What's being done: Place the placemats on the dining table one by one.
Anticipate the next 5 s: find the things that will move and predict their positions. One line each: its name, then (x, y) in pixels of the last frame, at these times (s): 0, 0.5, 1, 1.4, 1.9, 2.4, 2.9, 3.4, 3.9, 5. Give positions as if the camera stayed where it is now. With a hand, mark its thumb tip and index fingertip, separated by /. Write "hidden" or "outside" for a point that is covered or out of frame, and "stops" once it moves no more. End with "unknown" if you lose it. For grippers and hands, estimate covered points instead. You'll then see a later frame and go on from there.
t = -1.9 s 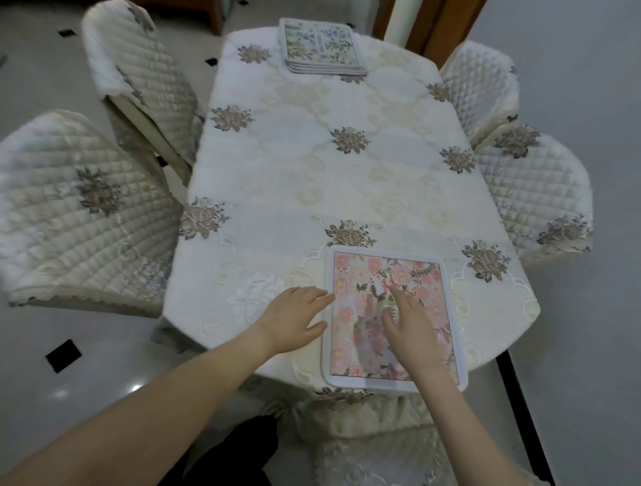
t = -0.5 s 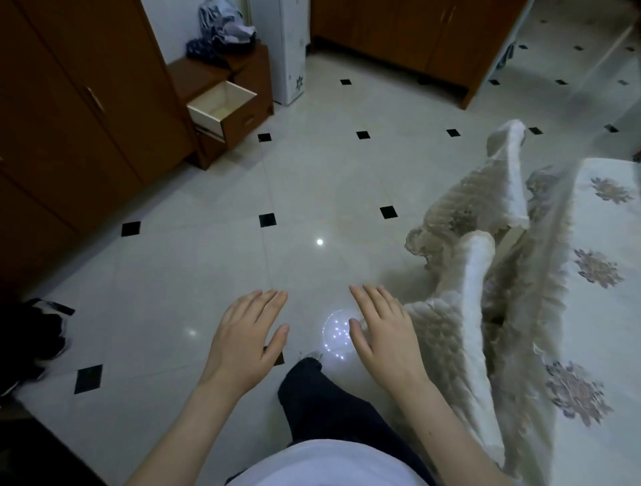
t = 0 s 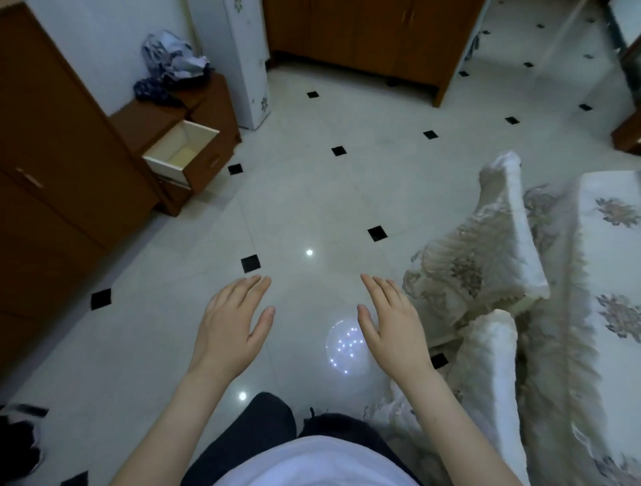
left hand: (269, 306)/(266, 283) (333, 172)/(335, 169) (394, 115)/(400, 115) (453, 66)/(455, 68) (513, 57)/(514, 69) (581, 53)/(592, 60) outside outside outside outside
right hand: (363, 305)/(365, 277) (394, 194)/(405, 186) (430, 134)/(441, 132) (479, 91)/(491, 85) (532, 81)/(545, 80) (591, 73)/(607, 81) outside outside outside outside

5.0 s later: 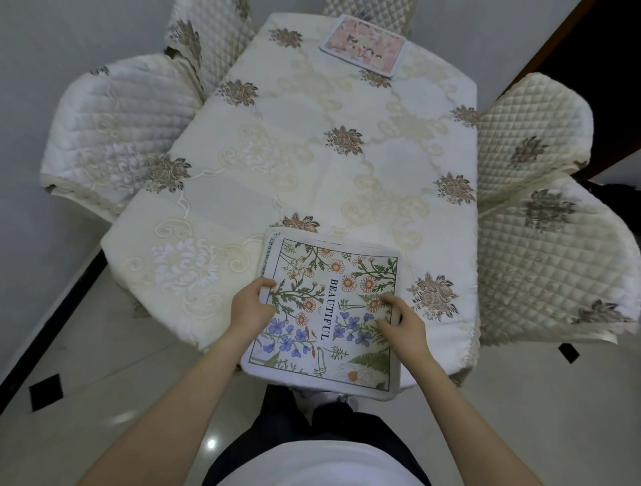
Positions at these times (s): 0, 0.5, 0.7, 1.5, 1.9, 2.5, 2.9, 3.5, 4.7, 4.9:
wildflower placemat with BEAUTIFUL print: (327, 311) (338, 307) (355, 289) (275, 328) (136, 378) (123, 307) (139, 205) (72, 126) outside outside
left hand: (267, 311)/(279, 286) (288, 318)/(293, 282) (302, 302)/(299, 268) (207, 384)/(177, 344) (30, 442)/outside (24, 330)/(19, 286) (59, 206)/(60, 168) outside outside outside
right hand: (380, 321)/(380, 297) (388, 321)/(394, 290) (410, 304)/(417, 271) (342, 317)/(339, 274) (212, 368)/(213, 322) (183, 315)/(194, 276) (191, 216)/(203, 185) (121, 144)/(141, 117) (126, 12)/outside (152, 9)/outside

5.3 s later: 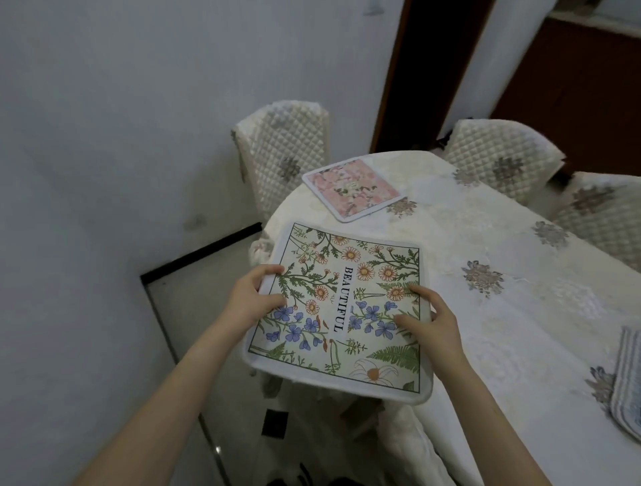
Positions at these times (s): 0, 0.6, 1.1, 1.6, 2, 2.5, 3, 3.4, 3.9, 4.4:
wildflower placemat with BEAUTIFUL print: (340, 304) (369, 247) (371, 262) (367, 284) stops
left hand: (286, 303)/(286, 271) (326, 228)/(333, 207) (340, 232)/(353, 221) (335, 253)/(347, 242) (377, 249)/(387, 240) (372, 252)/(381, 237) (367, 252)/(377, 238) (352, 268)/(363, 257) (342, 260)/(354, 246) (364, 238)/(378, 238)
right hand: (394, 319)/(407, 288) (409, 260)/(427, 242) (395, 276)/(415, 265) (384, 303)/(404, 295) (386, 257)/(401, 252) (400, 276)/(418, 271) (391, 269)/(410, 265) (364, 275)/(382, 268) (381, 292)/(399, 286) (378, 269)/(402, 267)

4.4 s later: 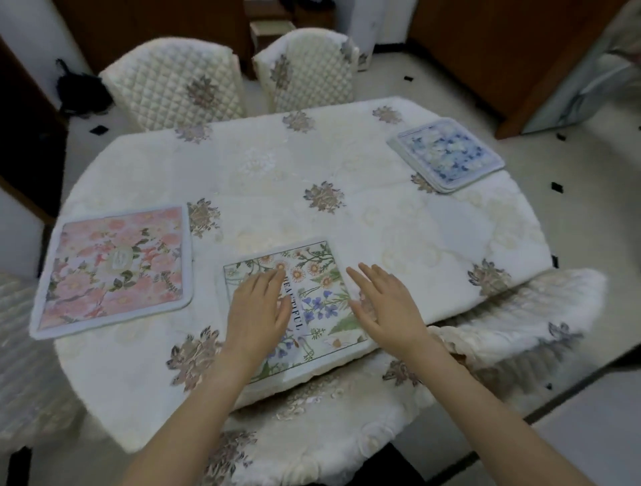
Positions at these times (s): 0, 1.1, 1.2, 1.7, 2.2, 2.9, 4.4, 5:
left hand: (286, 293)/(281, 274) (547, 336)/(526, 310) (546, 333)/(524, 308) (566, 279)/(550, 264) outside/(614, 246) outside (560, 113)/(538, 119) (509, 112)/(487, 123)
right hand: (352, 299)/(349, 269) (575, 330)/(558, 303) (581, 329)/(564, 301) (615, 297)/(598, 277) outside outside (554, 99)/(533, 101) (488, 97)/(468, 104)

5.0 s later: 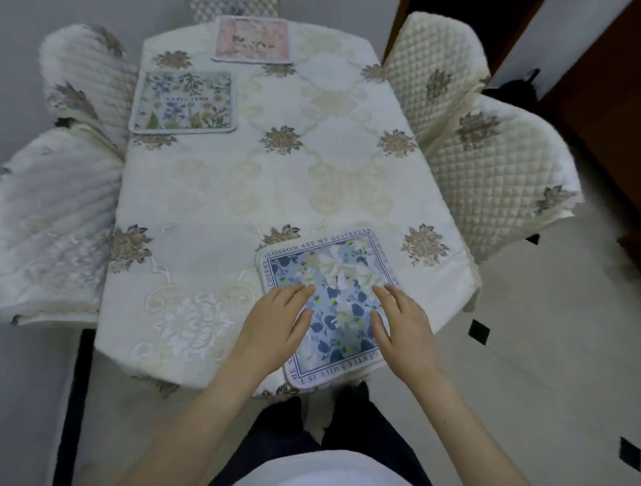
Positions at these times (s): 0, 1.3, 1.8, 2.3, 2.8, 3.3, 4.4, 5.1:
blue floral placemat: (330, 301) (344, 305) (280, 256) (185, 231) stops
left hand: (309, 307)/(312, 287) (308, 340)/(300, 309) (230, 282)/(223, 251) (126, 246)/(130, 217) (163, 214)/(154, 193) (146, 212)/(135, 192) (156, 260)/(145, 241) (279, 282)/(273, 258)
right hand: (375, 311)/(375, 290) (397, 294)/(385, 270) (331, 244)/(324, 220) (228, 224)/(231, 204) (184, 204)/(190, 186) (211, 200)/(221, 180) (207, 246)/(218, 224) (347, 251)/(344, 229)

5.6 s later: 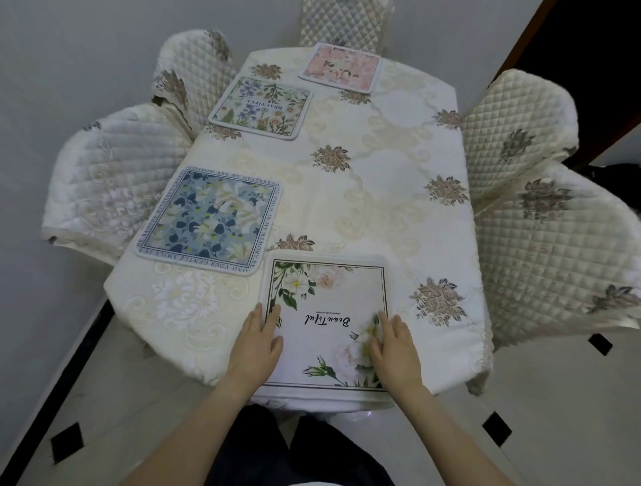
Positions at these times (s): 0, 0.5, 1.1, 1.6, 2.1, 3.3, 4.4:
white placemat with roses and script lettering: (325, 322) (325, 322) (338, 325) (420, 379) outside outside (627, 109)
left hand: (279, 330)/(272, 301) (272, 340)/(276, 303) (279, 323)/(292, 282) (367, 348)/(397, 314) outside outside outside/(639, 75)
right hand: (374, 336)/(383, 311) (380, 329)/(385, 313) (393, 359)/(405, 326) (479, 470)/(512, 440) outside outside outside

